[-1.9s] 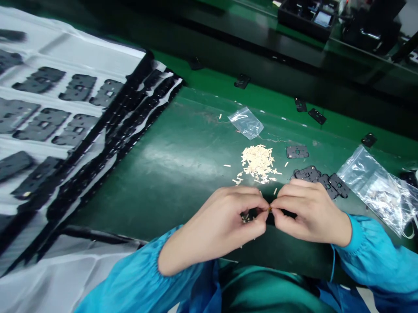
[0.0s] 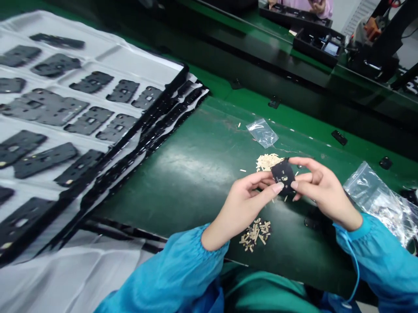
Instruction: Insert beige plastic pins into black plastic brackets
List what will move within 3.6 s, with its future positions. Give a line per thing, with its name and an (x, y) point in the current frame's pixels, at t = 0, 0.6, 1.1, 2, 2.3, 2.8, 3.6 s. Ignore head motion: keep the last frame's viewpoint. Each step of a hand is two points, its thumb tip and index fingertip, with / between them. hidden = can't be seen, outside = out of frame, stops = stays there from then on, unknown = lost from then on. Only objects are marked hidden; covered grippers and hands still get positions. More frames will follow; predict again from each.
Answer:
tiny pin piece: hidden (290, 187) (288, 195) (292, 188) stops
left hand: (281, 187)/(281, 184) (277, 181)/(277, 185) (280, 185)/(280, 189) (278, 181)/(273, 160) (277, 186)/(275, 164) (277, 186)/(277, 166) (279, 186)/(278, 166)
right hand: (290, 182)/(288, 160) (291, 190)/(294, 191) (291, 195)/(289, 197) (294, 191)/(295, 192) (293, 191)/(294, 194) (292, 192)/(292, 195) (293, 195)/(292, 196)

